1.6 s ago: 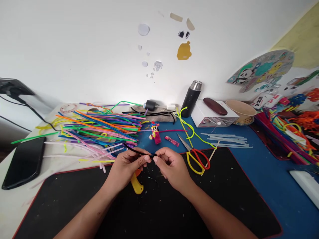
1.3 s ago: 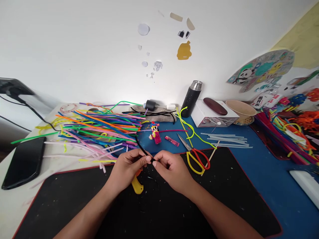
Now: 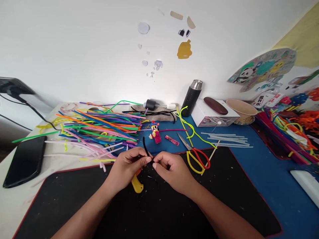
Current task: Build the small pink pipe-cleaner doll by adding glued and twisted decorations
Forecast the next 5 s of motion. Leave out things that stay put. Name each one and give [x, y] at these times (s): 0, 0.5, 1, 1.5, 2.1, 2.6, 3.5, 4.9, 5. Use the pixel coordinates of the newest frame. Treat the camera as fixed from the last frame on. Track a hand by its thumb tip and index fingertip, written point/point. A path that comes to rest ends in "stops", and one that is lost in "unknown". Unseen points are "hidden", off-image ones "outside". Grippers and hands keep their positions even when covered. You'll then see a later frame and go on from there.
black pipe cleaner: [147, 150] [144, 148] [144, 149] [152, 151] [138, 145] [139, 146] [144, 149] stops
small black pipe-cleaner coil: hidden hidden hidden hidden [164, 161] [165, 160] [153, 161] stops
left hand: [153, 158]/[149, 164] [151, 155]/[147, 159] [152, 158]/[148, 161] [152, 160]/[150, 164] [145, 152]/[140, 156] [145, 153]/[141, 156] [149, 158]/[144, 159] stops
right hand: [154, 165]/[156, 167] [153, 161]/[154, 162] [153, 160]/[155, 163] [152, 165]/[154, 167] [170, 161]/[168, 161] [167, 162]/[165, 160] [154, 160]/[156, 161] stops

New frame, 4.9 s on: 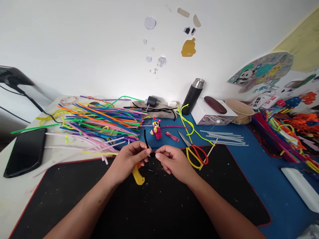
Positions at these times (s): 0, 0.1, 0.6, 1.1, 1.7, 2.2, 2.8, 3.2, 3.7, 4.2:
black pipe cleaner: [147, 143] [145, 142] [144, 140] [145, 141] [145, 143] [144, 143] [156, 149] [148, 144] [149, 146] [150, 145]
small black pipe-cleaner coil: [155, 155] [155, 155] [165, 160] stops
left hand: [154, 152]/[147, 152] [153, 150]/[146, 151] [151, 148]/[145, 152] [151, 149]/[145, 152] [152, 151]/[147, 154] [151, 148]/[147, 154] [154, 156]/[155, 159] [152, 151]/[148, 152] [154, 153]/[150, 155] [154, 152]/[151, 154]
right hand: [155, 154]/[156, 156] [156, 154]/[157, 157] [168, 160]/[166, 163] [170, 154]/[171, 158] [154, 154]/[154, 155] [154, 153]/[157, 158] [155, 162]/[157, 166] [154, 156]/[155, 158] [155, 158]/[156, 160] [155, 158]/[156, 160]

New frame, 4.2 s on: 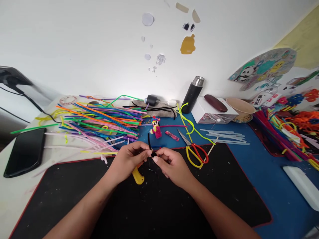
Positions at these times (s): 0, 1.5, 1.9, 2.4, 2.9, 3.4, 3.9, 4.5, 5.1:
black pipe cleaner: [150, 145] [143, 145] [143, 144] [143, 144] [145, 145] [144, 145] [146, 145] [142, 143] [142, 144]
small black pipe-cleaner coil: [165, 159] [165, 159] [165, 159] [166, 160] [154, 156] stops
left hand: [153, 151]/[150, 153] [151, 153]/[146, 158] [152, 153]/[146, 156] [152, 152]/[145, 157] [152, 153]/[147, 159] [153, 153]/[148, 160] [154, 155]/[151, 157] [153, 153]/[148, 156] [153, 153]/[148, 156]
right hand: [154, 157]/[155, 159] [162, 155]/[161, 158] [171, 159]/[169, 159] [167, 160]/[166, 161] [156, 156]/[157, 158] [154, 156]/[156, 157] [154, 155]/[156, 157] [156, 152]/[154, 155] [154, 154]/[154, 155]

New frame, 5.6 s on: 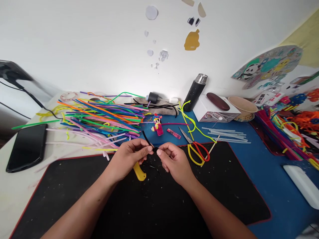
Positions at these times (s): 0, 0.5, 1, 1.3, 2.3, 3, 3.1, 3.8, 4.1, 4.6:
black pipe cleaner: [147, 140] [147, 139] [148, 140] [144, 136] [149, 142] [154, 145] [151, 142] [150, 147] stops
small black pipe-cleaner coil: [158, 151] [157, 150] [159, 150] [164, 154] hidden hidden hidden hidden hidden hidden
left hand: [155, 148]/[151, 152] [154, 147]/[149, 150] [154, 147]/[148, 150] [152, 144]/[145, 147] [155, 148]/[150, 151] [154, 152]/[152, 154] [154, 149]/[151, 151] [155, 151]/[152, 158] stops
right hand: [157, 150]/[159, 154] [159, 150]/[160, 154] [161, 150]/[162, 155] [165, 154]/[165, 156] [156, 151]/[156, 155] [154, 159]/[155, 160] [154, 157]/[155, 158] [154, 160]/[155, 164] [153, 162]/[154, 164] [154, 160]/[156, 162]

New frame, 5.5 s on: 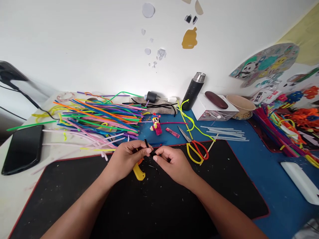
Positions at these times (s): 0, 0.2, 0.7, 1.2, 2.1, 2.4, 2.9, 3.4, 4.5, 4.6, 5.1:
black pipe cleaner: [147, 145] [148, 146] [139, 137] [136, 136] [135, 136] [136, 136] [118, 129] [106, 127] [118, 132] [119, 132] [122, 133]
red and yellow scissors: [191, 145] [191, 145] [191, 145] [190, 144] [192, 147] [202, 153] [158, 171] [145, 170] [146, 163] [146, 163] [150, 163]
left hand: [152, 148]/[149, 156] [153, 151]/[149, 158] [143, 140]/[140, 149] [142, 138]/[138, 146] [142, 137]/[139, 144] [143, 137]/[140, 144] [128, 130]/[127, 140] [122, 129]/[122, 137] [130, 134]/[127, 142] [130, 134]/[128, 142] [133, 135]/[130, 143]
right hand: [155, 157]/[156, 159] [153, 159]/[154, 162] [176, 150]/[174, 148] [195, 152]/[196, 144] [195, 154]/[196, 151] [212, 162]/[195, 155] [177, 189]/[151, 171] [142, 167]/[140, 172] [137, 162]/[140, 168] [137, 162]/[141, 167] [138, 164]/[145, 168]

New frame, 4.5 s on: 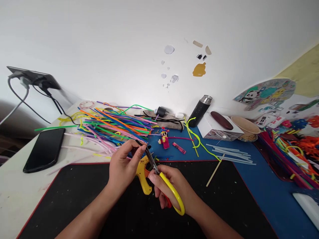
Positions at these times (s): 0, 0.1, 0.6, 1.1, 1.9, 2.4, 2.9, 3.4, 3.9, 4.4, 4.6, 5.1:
black pipe cleaner: [140, 143] [141, 144] [142, 145] [151, 151] [158, 156] [148, 146] hidden hidden hidden hidden [181, 136] [181, 136]
red and yellow scissors: [159, 175] [160, 175] [162, 176] [169, 183] [174, 190] [188, 175] [195, 161] [193, 159] [193, 159] [195, 158] stops
left hand: [146, 146]/[142, 153] [146, 146]/[143, 153] [148, 147]/[144, 154] [155, 154]/[152, 160] [161, 161]/[159, 167] [151, 149]/[148, 154] [154, 151]/[150, 153] [174, 182]/[173, 182] [176, 146]/[177, 148] [179, 128]/[181, 118] [165, 141]/[164, 136] [152, 148]/[151, 146]
right hand: [150, 173]/[150, 181] [150, 173]/[150, 180] [149, 176]/[154, 181] [156, 185]/[161, 190] [164, 193]/[166, 198] [179, 173]/[179, 179] [193, 163]/[194, 158] [196, 164]/[194, 156] [197, 165]/[194, 159] [186, 164]/[182, 164] [177, 163]/[173, 162] [166, 159]/[167, 158]

